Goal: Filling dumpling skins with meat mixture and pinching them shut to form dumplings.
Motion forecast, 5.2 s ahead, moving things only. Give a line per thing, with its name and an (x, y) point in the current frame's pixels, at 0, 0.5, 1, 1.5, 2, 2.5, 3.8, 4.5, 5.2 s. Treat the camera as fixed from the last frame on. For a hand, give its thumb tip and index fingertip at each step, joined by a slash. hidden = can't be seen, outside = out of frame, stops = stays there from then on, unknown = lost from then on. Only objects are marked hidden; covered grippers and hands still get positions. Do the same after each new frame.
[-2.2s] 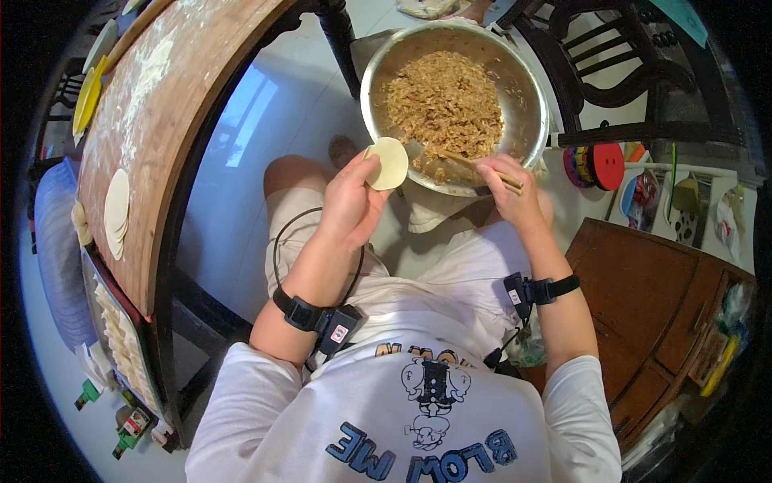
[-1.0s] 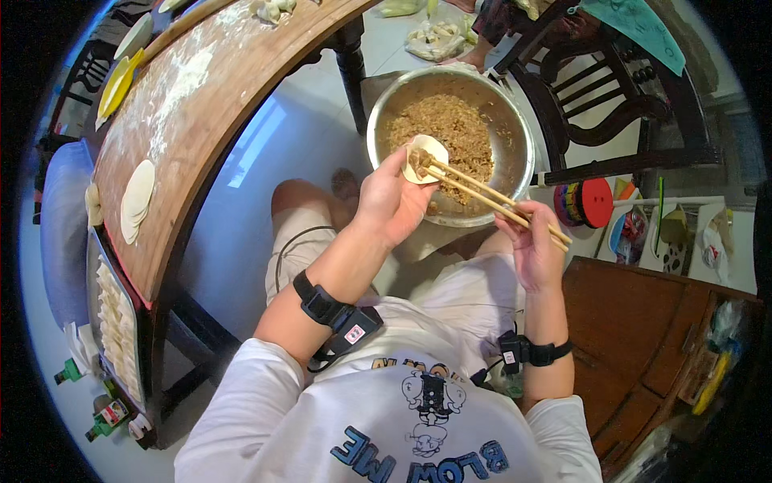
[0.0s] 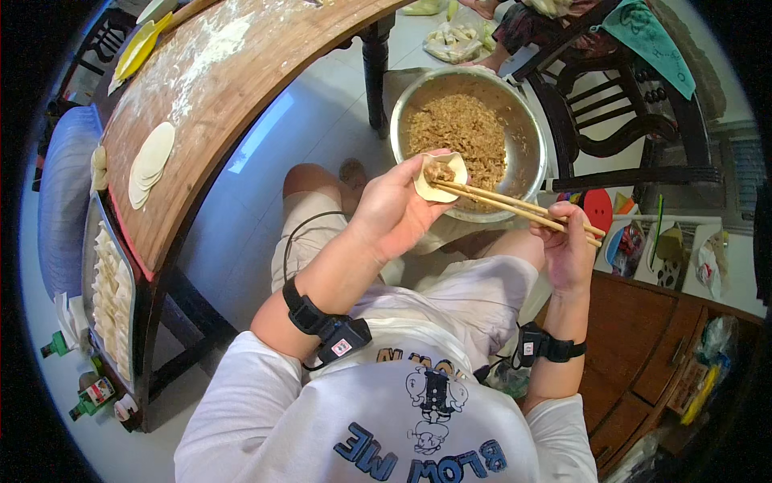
pair of wooden chopsticks: (516, 208) (520, 198) (524, 197) (473, 209) stops
round dumpling wrapper: (440, 176) (438, 171) (419, 169) (467, 199) (511, 242) (514, 263) (546, 241) (553, 271) (580, 310)
left hand: (419, 154)/(451, 151) (415, 153)/(447, 148) (398, 153)/(424, 147) (429, 169)/(459, 173) (494, 264)/(506, 215) (489, 275)/(509, 199) (497, 235)/(507, 217) (495, 236)/(504, 222) (530, 322)/(542, 231)
right hand: (583, 213)/(556, 211) (583, 210)/(560, 208) (561, 202)/(541, 199) (494, 227)/(496, 204) (501, 238)/(517, 234) (500, 259)/(508, 240) (505, 240)/(527, 218) (492, 280)/(508, 192) (564, 288)/(519, 222)

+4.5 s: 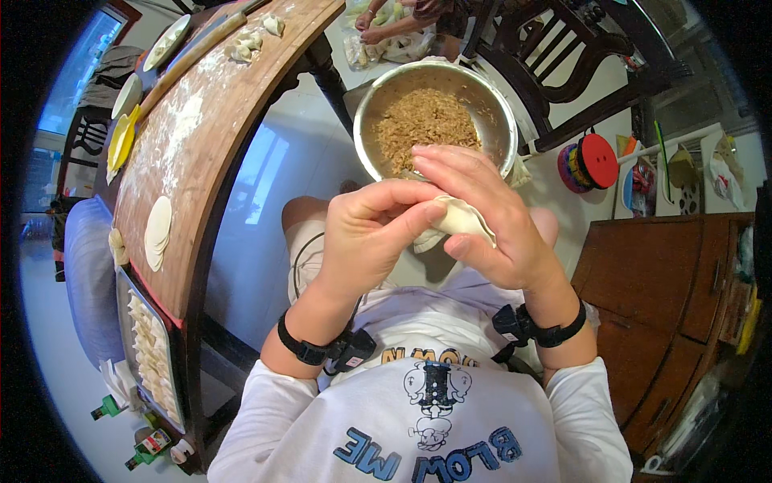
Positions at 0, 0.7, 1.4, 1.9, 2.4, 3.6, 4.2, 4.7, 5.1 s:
pair of wooden chopsticks: (450, 198) (450, 198) (450, 198) (450, 198) (450, 198) (450, 198) (450, 198) (450, 198) (420, 203)
round dumpling wrapper: (461, 221) (451, 241) (445, 253) (440, 262) (411, 214) (240, 62) (230, 73) stops
left hand: (434, 209)/(440, 193) (481, 283)/(463, 188) (463, 259)/(450, 242) (454, 266)/(443, 228) (417, 236)/(419, 186) (196, 196)/(181, 183) (174, 213)/(164, 201) (155, 212)/(156, 215) (151, 211)/(153, 210)
right hand: (436, 251)/(423, 164) (490, 237)/(430, 187) (460, 290)/(421, 214) (450, 293)/(401, 193) (403, 226)/(409, 178) (244, 53)/(251, 50) (360, 128)/(359, 126) (484, 163)/(477, 148) (434, 207)/(424, 179)

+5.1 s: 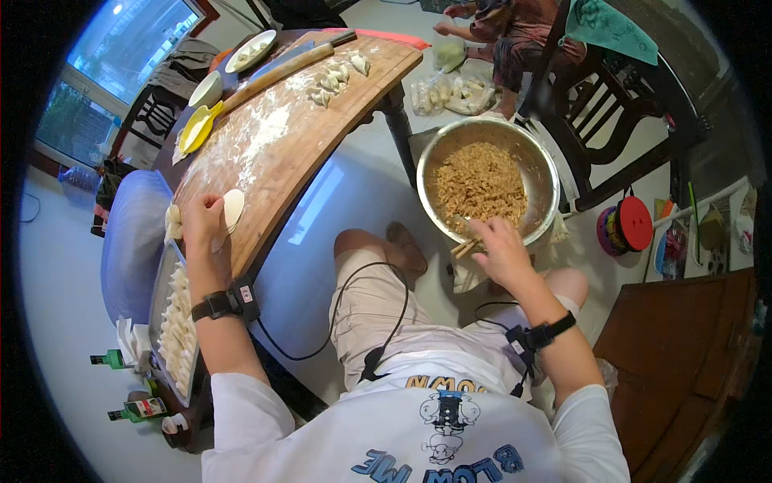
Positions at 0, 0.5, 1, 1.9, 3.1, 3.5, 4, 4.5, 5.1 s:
pair of wooden chopsticks: (468, 246) (506, 213) (485, 191) (486, 201) (520, 221) (508, 221) (525, 221) (499, 231) (499, 231)
round dumpling wrapper: (232, 208) (294, 151) (431, 228) (411, 222) (455, 203) (458, 203) (449, 205) (468, 225) (491, 261)
left hand: (218, 199)/(219, 199) (268, 146)/(273, 145) (423, 212)/(434, 209) (399, 214)/(411, 209) (435, 189)/(457, 178) (433, 188)/(454, 176) (432, 192)/(452, 183) (446, 198)/(480, 200) (508, 277)/(524, 247)
right hand: (480, 251)/(475, 225) (513, 202)/(513, 202) (471, 188)/(470, 183) (512, 195)/(499, 202) (588, 250)/(561, 248) (578, 249)/(553, 248) (595, 244)/(575, 242) (516, 246)/(514, 225) (507, 262)/(518, 252)

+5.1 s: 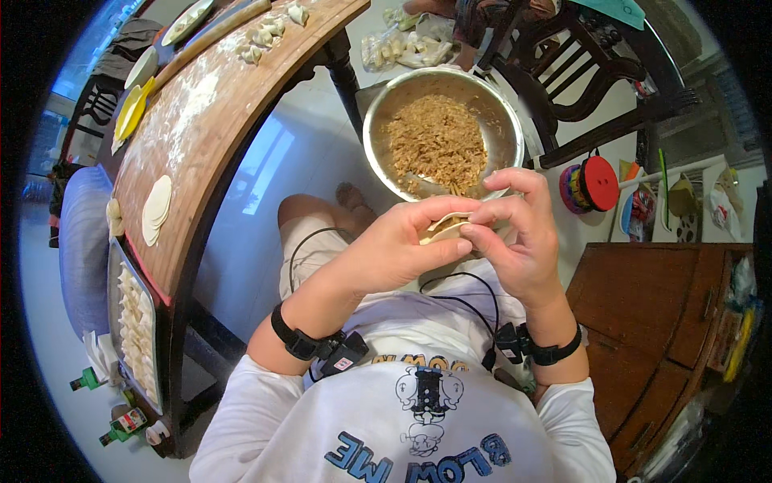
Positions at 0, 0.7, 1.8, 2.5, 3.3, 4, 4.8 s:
round dumpling wrapper: (448, 227) (458, 217) (462, 230) (429, 266) (397, 201) (246, 90) (243, 73)
left hand: (469, 247)/(487, 210) (460, 227)/(470, 198) (452, 224)/(460, 204) (478, 277)/(476, 247) (435, 230)/(423, 196) (226, 161)/(201, 134) (179, 209)/(170, 204)
right hand: (467, 229)/(480, 218) (477, 220)/(485, 211) (470, 223)/(443, 164) (496, 291)/(431, 220) (419, 178)/(379, 125) (248, 77)/(257, 71) (182, 175)/(176, 170)

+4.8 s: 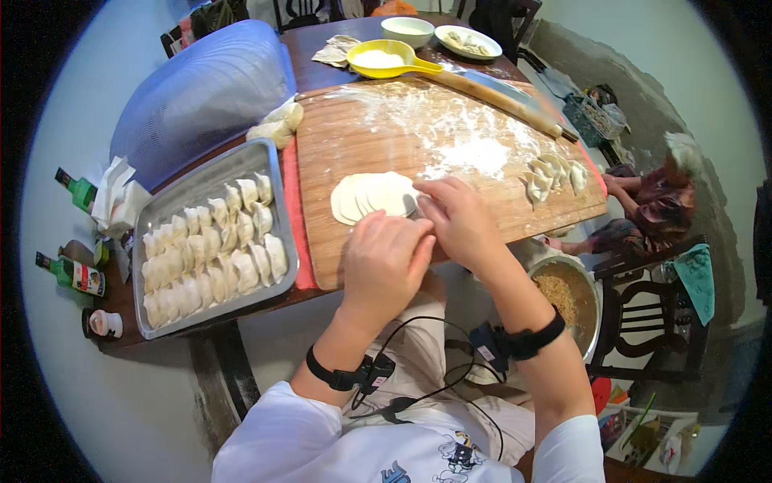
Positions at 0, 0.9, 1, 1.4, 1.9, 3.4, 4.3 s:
pair of wooden chopsticks: hidden hidden hidden hidden (534, 373) (541, 341) (562, 367)
round dumpling wrapper: (393, 194) (399, 200) (401, 202) (524, 303) (518, 339) (497, 318) (527, 303)
left hand: (428, 240)/(426, 227) (386, 235)/(378, 219) (387, 236)/(379, 219) (506, 265)/(522, 251) (517, 330)/(524, 324) (489, 305)/(496, 302) (520, 286)/(531, 288)
right hand: (429, 201)/(423, 187) (396, 191)/(391, 181) (414, 190)/(411, 181) (534, 280)/(529, 268) (539, 374)/(539, 362) (552, 340)/(542, 335) (560, 381)/(564, 371)

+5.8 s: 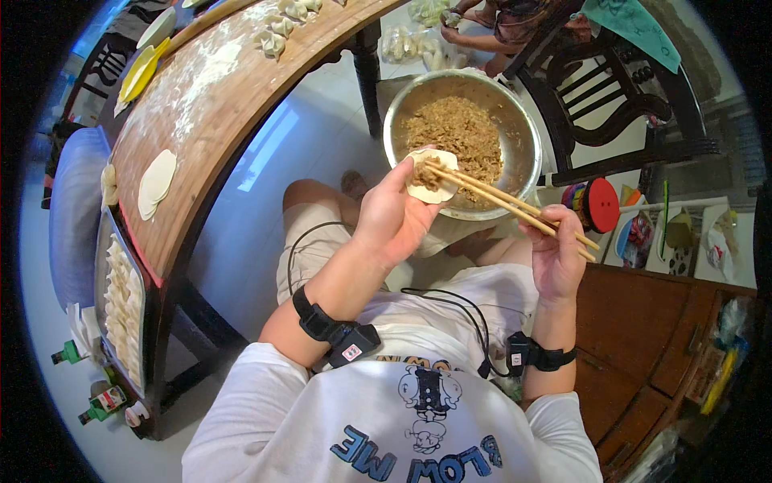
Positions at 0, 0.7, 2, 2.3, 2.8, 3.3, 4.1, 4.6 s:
pair of wooden chopsticks: (511, 209) (514, 208) (476, 222) hidden hidden hidden hidden hidden
round dumpling wrapper: (431, 175) (423, 173) (435, 189) (458, 212) (469, 243) (493, 229) (503, 264) (494, 241)
left hand: (405, 158)/(435, 148) (395, 156)/(428, 145) (406, 165)/(437, 164) (430, 177)/(469, 181) (485, 269)/(502, 221) (496, 261)/(511, 202) (476, 240)/(493, 221) (474, 241)/(478, 221)
right hand: (573, 221)/(548, 215) (575, 221)/(550, 215) (476, 219)/(474, 211) (484, 239)/(490, 224) (485, 245)/(507, 237) (508, 239)/(519, 229) (457, 299)/(490, 177) (504, 263)/(482, 176)

